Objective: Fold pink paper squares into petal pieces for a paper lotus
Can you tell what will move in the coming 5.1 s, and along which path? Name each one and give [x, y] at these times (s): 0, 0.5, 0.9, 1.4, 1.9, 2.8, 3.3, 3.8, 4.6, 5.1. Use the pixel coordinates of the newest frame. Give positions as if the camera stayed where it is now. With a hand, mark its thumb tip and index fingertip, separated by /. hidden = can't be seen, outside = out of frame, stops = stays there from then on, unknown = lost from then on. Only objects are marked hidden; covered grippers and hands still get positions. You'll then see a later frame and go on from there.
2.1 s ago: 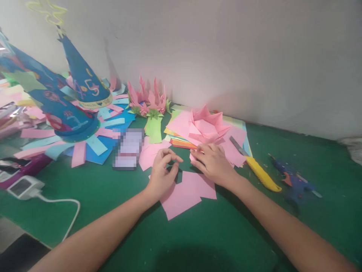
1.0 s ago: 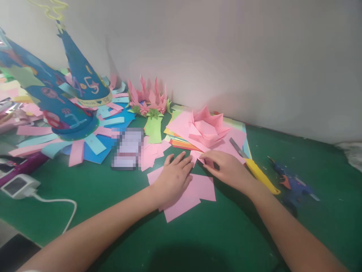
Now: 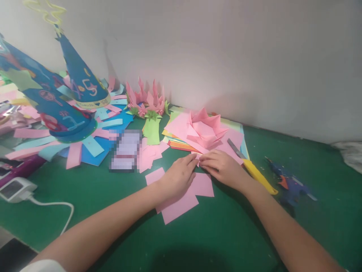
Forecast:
small folded pink paper petal: [198, 159] [200, 159] [199, 159] [201, 159] [205, 162] [207, 162] [204, 162] stops
pink paper square: [200, 185] [200, 185] [200, 185] [200, 185] [200, 185] [200, 185] [200, 185] [191, 183] [191, 184] [189, 177]
pink paper square: [178, 205] [178, 205] [178, 205] [178, 205] [178, 205] [178, 205] [178, 205] [180, 209] [172, 221] [172, 221]
left hand: [194, 173]/[199, 162] [197, 160]/[203, 160] [192, 154]/[193, 156] [198, 156]/[194, 158] [201, 163]/[199, 164] [194, 170]/[203, 168] [183, 163]/[190, 161] [187, 205]/[188, 167] [191, 189]/[186, 176] [180, 175]/[179, 176]
right hand: [203, 165]/[199, 168] [204, 165]/[199, 168] [206, 166]/[199, 167] [205, 166]/[199, 168] [213, 162]/[209, 167] [212, 159]/[205, 159] [209, 164]/[202, 163] [196, 192]/[189, 177] [192, 181]/[184, 180] [194, 183]/[188, 169]

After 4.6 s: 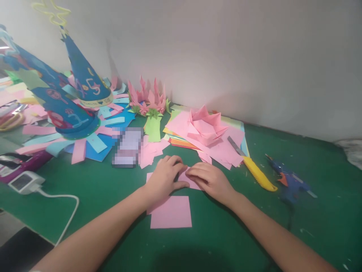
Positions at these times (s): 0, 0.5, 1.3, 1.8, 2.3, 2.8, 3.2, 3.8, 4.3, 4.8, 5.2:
pink paper square: [191, 178] [188, 172] [187, 167] [188, 182] [192, 177] [191, 170] [192, 171] [193, 161] [195, 167] [193, 166] [189, 175]
pink paper square: [155, 193] [155, 193] [155, 193] [155, 193] [155, 193] [155, 193] [155, 193] [155, 193] [155, 193] [163, 217] [163, 216]
left hand: [190, 185]/[187, 172] [181, 171]/[179, 172] [181, 169]/[180, 161] [192, 181]/[190, 172] [192, 174]/[187, 176] [187, 175]/[189, 168] [187, 175]/[185, 175] [184, 169]/[180, 168] [186, 173]/[172, 178] [188, 189]/[175, 192] [190, 179]/[187, 172]
right hand: [192, 177]/[184, 176] [194, 179]/[188, 166] [203, 165]/[207, 154] [198, 170]/[195, 162] [195, 175]/[191, 164] [196, 171]/[193, 172] [191, 184]/[189, 162] [203, 168]/[203, 165] [202, 166]/[203, 168] [200, 168]/[199, 168] [194, 178]/[193, 178]

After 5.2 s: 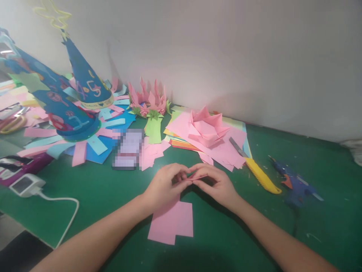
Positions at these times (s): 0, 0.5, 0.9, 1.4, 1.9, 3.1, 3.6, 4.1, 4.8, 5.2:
pink paper square: [191, 178] [191, 179] [191, 182] [192, 182] [192, 182] [190, 183] [188, 181] [180, 174] stops
left hand: [191, 181]/[189, 175] [193, 182]/[189, 174] [191, 182]/[187, 173] [190, 180]/[181, 179] [190, 182]/[180, 181] [189, 182]/[196, 177] [186, 178]/[193, 174] [179, 171]/[185, 168] [177, 171]/[182, 174] [177, 171]/[183, 173]
right hand: [195, 180]/[195, 180] [191, 177]/[190, 177] [191, 177]/[193, 181] [191, 176]/[197, 183] [191, 177]/[197, 184] [196, 171]/[201, 180] [196, 168]/[197, 173] [191, 178]/[182, 172] [191, 182]/[180, 178] [190, 190]/[179, 188]

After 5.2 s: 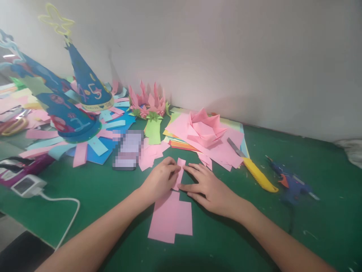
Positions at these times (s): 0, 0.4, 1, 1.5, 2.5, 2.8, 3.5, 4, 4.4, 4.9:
pink paper square: [179, 175] [178, 175] [178, 173] [186, 171] [190, 179] [190, 178] [192, 178] [189, 181] stops
left hand: [176, 172]/[182, 174] [177, 171]/[182, 174] [176, 170]/[180, 166] [181, 172]/[191, 167] [176, 171]/[180, 173] [174, 170]/[180, 176] stops
right hand: [189, 190]/[178, 188] [192, 175]/[184, 171] [187, 191]/[182, 195] [183, 185]/[189, 173] [192, 177]/[185, 164] [194, 173]/[187, 162] [191, 168]/[183, 155] [190, 168]/[184, 153] [187, 169]/[183, 170] [187, 171]/[184, 173]

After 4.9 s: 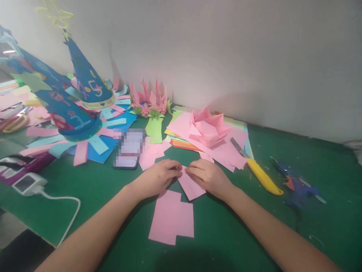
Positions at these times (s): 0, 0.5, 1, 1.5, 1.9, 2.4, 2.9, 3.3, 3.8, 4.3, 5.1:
pink paper square: [191, 184] [191, 184] [191, 184] [191, 184] [191, 184] [191, 185] [191, 184] [188, 168] [186, 165] stops
right hand: [189, 172]/[185, 173] [189, 172]/[186, 173] [189, 172]/[186, 173] [191, 174]/[189, 177] [192, 175]/[186, 175] [192, 172]/[186, 172] [196, 172]/[191, 175] [183, 189]/[179, 170] [189, 179]/[187, 181] [184, 174]/[189, 177] [186, 173]/[190, 176]

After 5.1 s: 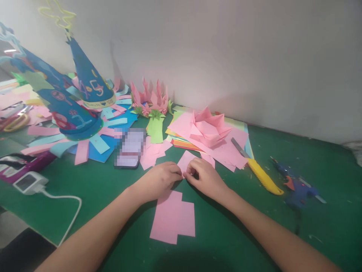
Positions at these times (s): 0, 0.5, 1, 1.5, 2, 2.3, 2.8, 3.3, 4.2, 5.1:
pink paper square: [186, 162] [186, 163] [185, 163] [187, 169] [192, 185] stops
right hand: [187, 173]/[191, 175] [188, 172]/[192, 175] [190, 172]/[191, 173] [192, 166]/[181, 161] [189, 170]/[184, 167] [191, 169]/[187, 168] [190, 171]/[189, 170] [192, 170]/[189, 169] [190, 175]/[189, 179] [192, 176]/[190, 179]

